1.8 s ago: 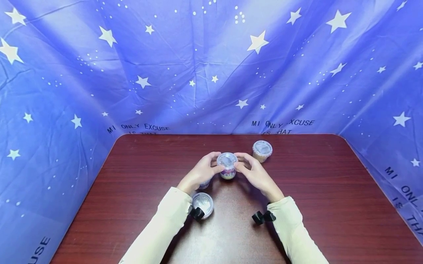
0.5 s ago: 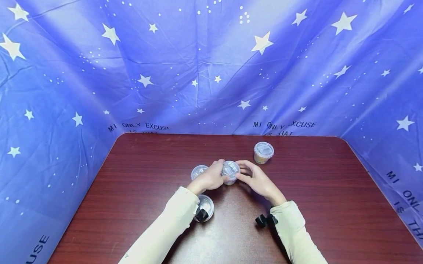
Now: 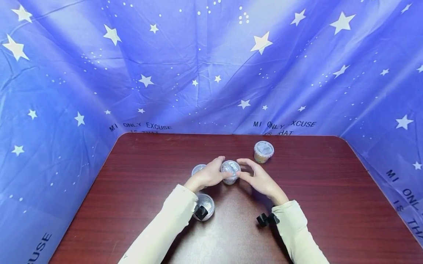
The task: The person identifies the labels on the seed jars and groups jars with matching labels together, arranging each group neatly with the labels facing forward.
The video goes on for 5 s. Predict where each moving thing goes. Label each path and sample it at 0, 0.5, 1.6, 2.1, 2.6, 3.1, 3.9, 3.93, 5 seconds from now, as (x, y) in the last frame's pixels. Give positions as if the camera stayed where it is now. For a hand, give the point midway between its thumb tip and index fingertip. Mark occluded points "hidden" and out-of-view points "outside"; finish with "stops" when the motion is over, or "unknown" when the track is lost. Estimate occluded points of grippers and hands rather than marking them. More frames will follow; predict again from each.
left hand: (231, 165) (240, 158) (255, 149) (259, 148) (259, 150) (262, 150) (264, 147) (265, 147) (257, 140)
right hand: (239, 168) (244, 163) (267, 149) (276, 146) (276, 149) (274, 150) (277, 147) (277, 147) (271, 144)

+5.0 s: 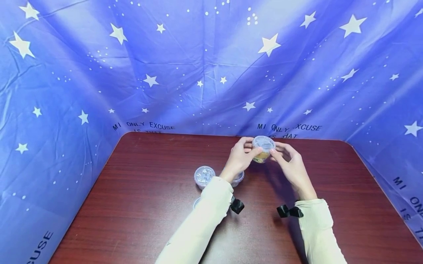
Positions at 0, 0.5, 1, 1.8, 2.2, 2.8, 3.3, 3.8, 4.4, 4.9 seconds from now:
seed jar with yellow label: (263, 149) (256, 151) (248, 155) (236, 166) (232, 170) (230, 171) (229, 171) (227, 171) (225, 171) (224, 173)
left hand: (262, 143) (256, 145) (247, 149) (233, 161) (229, 163) (227, 163) (225, 163) (226, 164) (224, 163) (223, 166)
right hand: (276, 147) (270, 149) (263, 154) (249, 163) (244, 165) (239, 164) (238, 164) (234, 165) (237, 163) (234, 165)

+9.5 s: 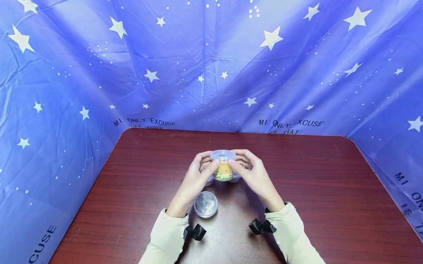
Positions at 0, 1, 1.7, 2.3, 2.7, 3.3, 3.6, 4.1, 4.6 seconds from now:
seed jar with yellow label: (223, 166) (220, 167) (220, 167) (222, 166) (221, 167) (221, 168) (222, 169) (228, 174) (232, 184)
left hand: (220, 158) (219, 157) (219, 157) (221, 158) (220, 157) (221, 159) (221, 159) (227, 167) (230, 177)
right hand: (232, 158) (233, 160) (233, 158) (232, 158) (234, 158) (233, 159) (233, 160) (239, 167) (243, 178)

